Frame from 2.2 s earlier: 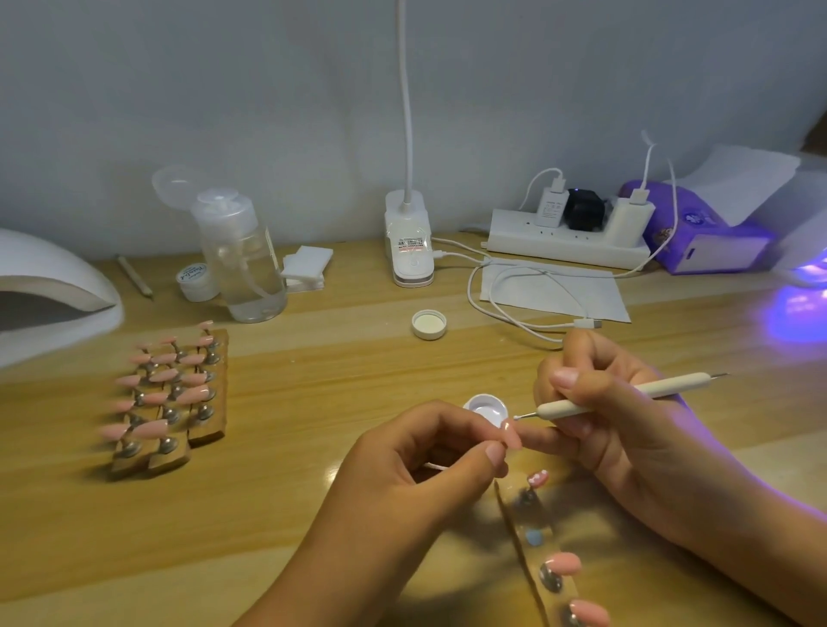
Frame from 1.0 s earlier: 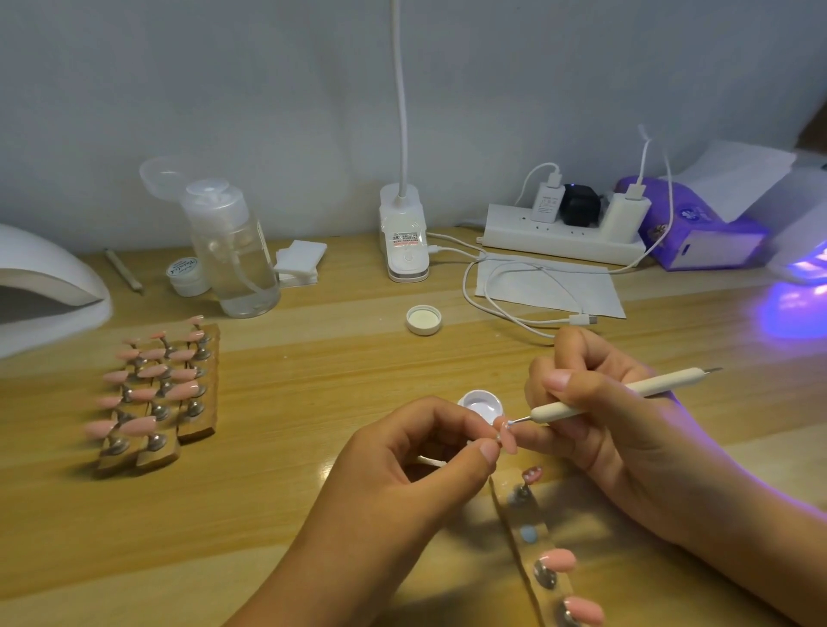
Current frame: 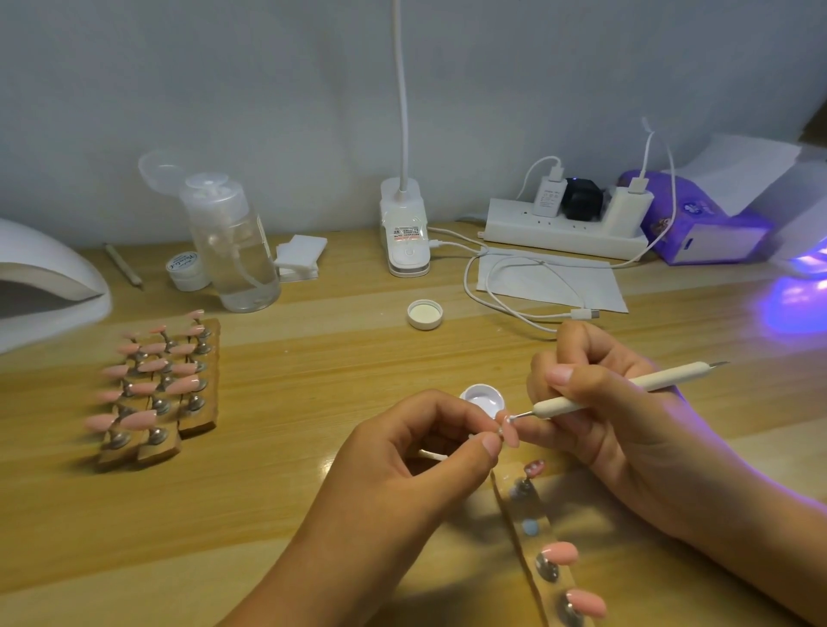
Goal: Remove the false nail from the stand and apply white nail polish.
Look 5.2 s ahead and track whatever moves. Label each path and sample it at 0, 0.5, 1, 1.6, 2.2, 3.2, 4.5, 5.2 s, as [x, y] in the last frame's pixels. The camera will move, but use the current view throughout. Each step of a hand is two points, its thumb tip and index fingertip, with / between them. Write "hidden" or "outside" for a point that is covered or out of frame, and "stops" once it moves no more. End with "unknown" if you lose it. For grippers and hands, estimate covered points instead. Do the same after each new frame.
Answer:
cream nail dotting tool: [620, 389] [617, 391] [624, 355] [555, 348] [570, 338] [627, 384] [621, 392] [620, 393]
pink false nail on metal holder: [508, 430] [506, 433] [492, 415] [459, 386] [461, 385] [504, 423] stops
left hand: [511, 449]/[510, 444] [508, 453]/[511, 446] [489, 438]/[497, 433] [458, 404]/[472, 399] [456, 407]/[473, 400] [508, 444]/[508, 437] [505, 442]/[506, 441] [502, 436]/[504, 440]
right hand: [542, 387]/[582, 390] [550, 386]/[582, 394] [590, 323]/[554, 346] [504, 380]/[490, 381] [513, 370]/[498, 369] [556, 373]/[585, 386] [549, 382]/[582, 396] [551, 385]/[580, 393]

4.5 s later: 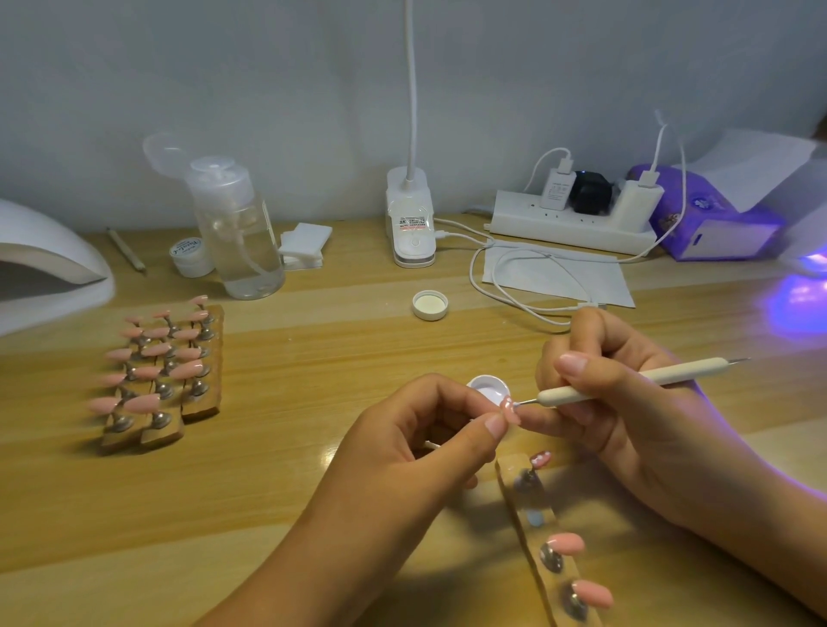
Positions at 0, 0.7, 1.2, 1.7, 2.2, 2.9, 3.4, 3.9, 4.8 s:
cream nail dotting tool: [632, 383] [631, 383] [642, 355] [584, 347] [564, 342] [660, 359] [643, 374] [641, 383] [635, 386]
pink false nail on metal holder: [509, 412] [509, 412] [507, 408] [463, 366] [469, 373] [512, 409] stops
left hand: [514, 431]/[514, 431] [510, 425]/[511, 430] [514, 427]/[511, 427] [468, 386]/[474, 379] [467, 386]/[483, 385] [508, 426]/[508, 426] stops
right hand: [558, 372]/[591, 386] [561, 374]/[589, 384] [618, 294]/[583, 342] [520, 368]/[499, 374] [506, 371]/[495, 384] [581, 353]/[610, 347] [568, 352]/[606, 375] [561, 369]/[599, 382] [555, 374]/[590, 385]

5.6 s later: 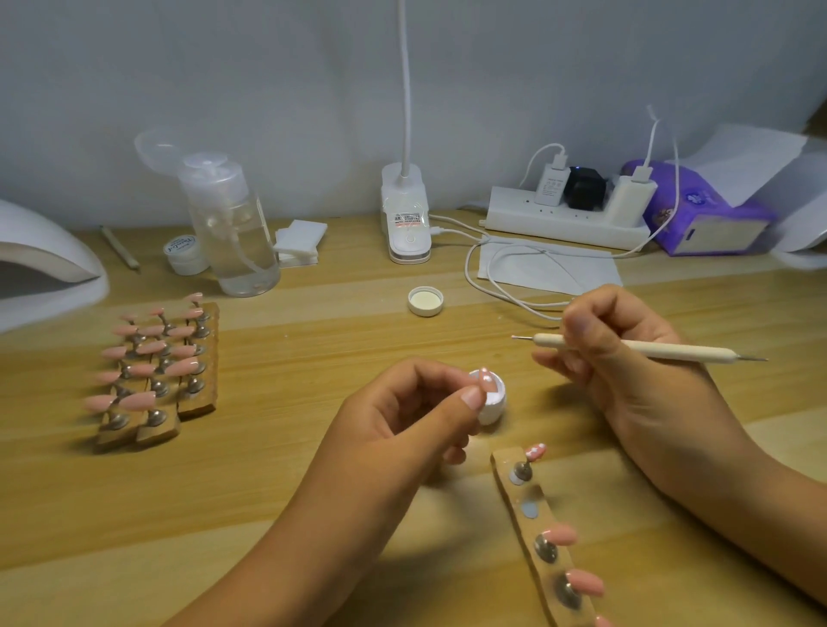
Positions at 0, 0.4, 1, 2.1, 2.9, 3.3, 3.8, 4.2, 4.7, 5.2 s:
cream nail dotting tool: [636, 348] [600, 330] [564, 343] [669, 344] [648, 388] [644, 392] stops
pink false nail on metal holder: [487, 381] [461, 362] [467, 363] [487, 386] [505, 408] stops
left hand: [484, 401]/[495, 399] [459, 379]/[472, 373] [463, 381]/[478, 376] [486, 405]/[500, 405] [505, 428]/[508, 424] stops
right hand: [583, 325]/[575, 334] [533, 336]/[516, 353] [509, 362]/[496, 375] [579, 344]/[593, 324] [561, 374]/[592, 384] [545, 388]/[593, 390] [546, 384]/[586, 387] [552, 380]/[584, 390] [540, 387]/[586, 390] [549, 382]/[587, 397]

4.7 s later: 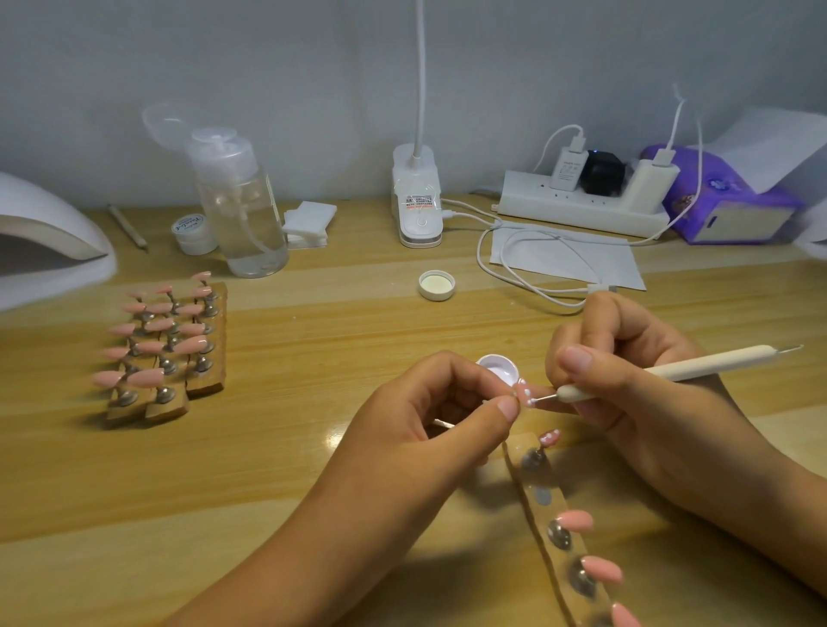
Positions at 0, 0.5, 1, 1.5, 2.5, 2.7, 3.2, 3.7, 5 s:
cream nail dotting tool: [667, 374] [666, 376] [668, 373] [679, 325] [684, 313] [682, 312] [658, 286] [655, 276] [565, 318]
pink false nail on metal holder: [523, 393] [524, 394] [524, 394] [522, 385] [580, 485] [556, 474] stops
pink false nail on metal holder: [574, 521] [574, 521] [574, 521] [574, 521] [574, 521] [574, 521] [573, 522] [583, 490] [473, 341]
left hand: [529, 415]/[525, 409] [526, 412]/[524, 407] [527, 413]/[524, 410] [521, 403]/[516, 387] [611, 527]/[602, 504] [596, 515]/[569, 462] [577, 533]/[593, 524] [576, 494]/[614, 506] [475, 365]/[487, 340]
right hand: [562, 370]/[610, 375] [571, 364]/[611, 381] [565, 370]/[607, 378] [604, 281]/[640, 330] [617, 257]/[637, 301] [614, 259]/[630, 304] [594, 281]/[576, 271] [610, 282]/[586, 285] [521, 341]/[508, 348]

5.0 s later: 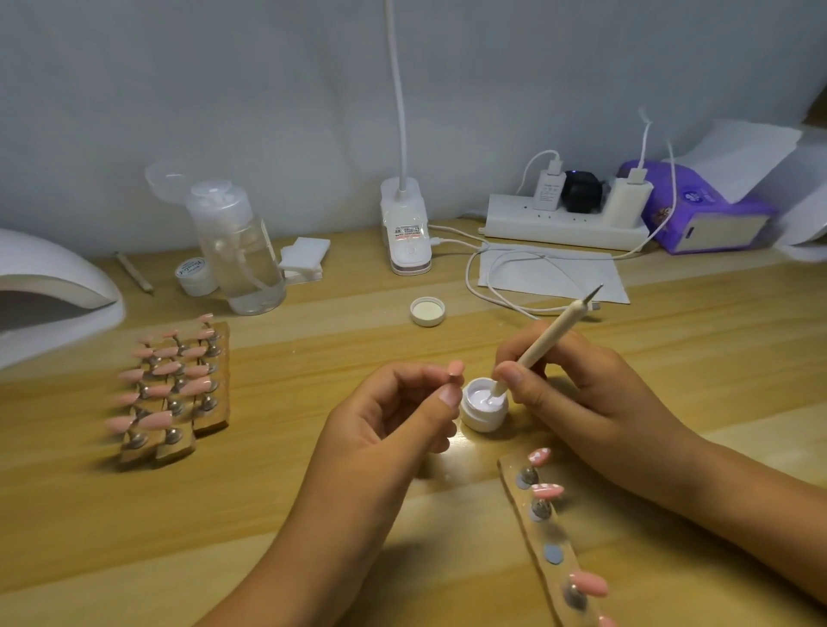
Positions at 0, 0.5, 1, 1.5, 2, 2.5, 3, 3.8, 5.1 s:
cream nail dotting tool: [543, 344] [652, 337] [655, 366] [647, 382] [641, 385] [638, 384] [633, 385] [632, 382] [632, 370]
pink false nail on metal holder: [455, 372] [478, 392] [484, 410] [503, 417] [509, 424] stops
left hand: [458, 395]/[469, 370] [485, 421]/[489, 406] [506, 436]/[496, 418] [517, 443]/[516, 425] [518, 448]/[520, 431] [530, 445]/[519, 431] [520, 443]/[519, 433] stops
right hand: [502, 368]/[492, 374] [563, 345]/[586, 334] [568, 350]/[597, 357] [545, 378]/[587, 380] [545, 383]/[583, 388] [542, 381]/[579, 388] [539, 381]/[579, 387] [542, 375]/[576, 386] [561, 357]/[576, 375]

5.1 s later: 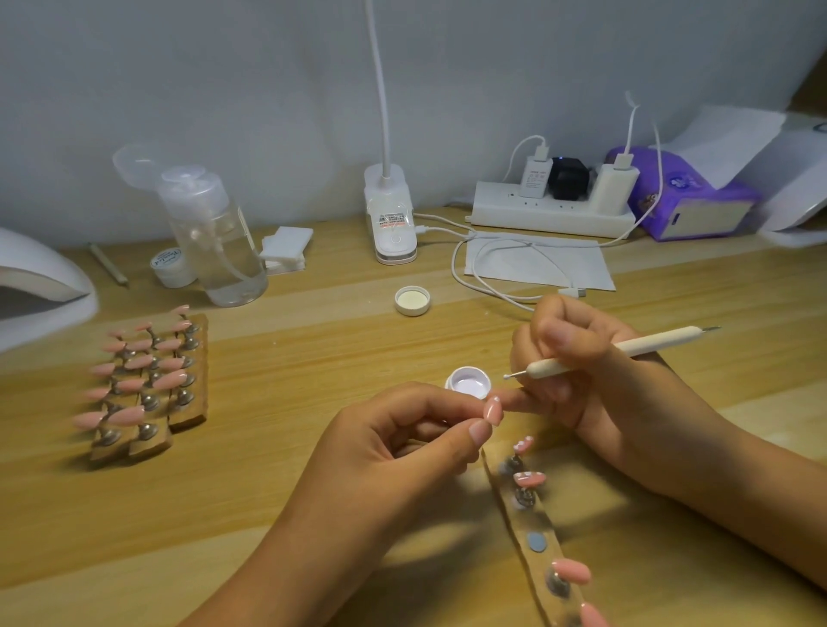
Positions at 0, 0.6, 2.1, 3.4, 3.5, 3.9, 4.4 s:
cream nail dotting tool: [614, 352] [563, 324] [623, 345] [607, 364] stops
pink false nail on metal holder: [494, 410] [439, 357] [482, 397] stops
left hand: [503, 427]/[503, 422] [440, 389]/[450, 363] [484, 424]/[497, 412] stops
right hand: [542, 340]/[558, 359] [490, 352]/[478, 356] [558, 314]/[589, 344] [520, 363]/[568, 362] [529, 359]/[565, 364] stops

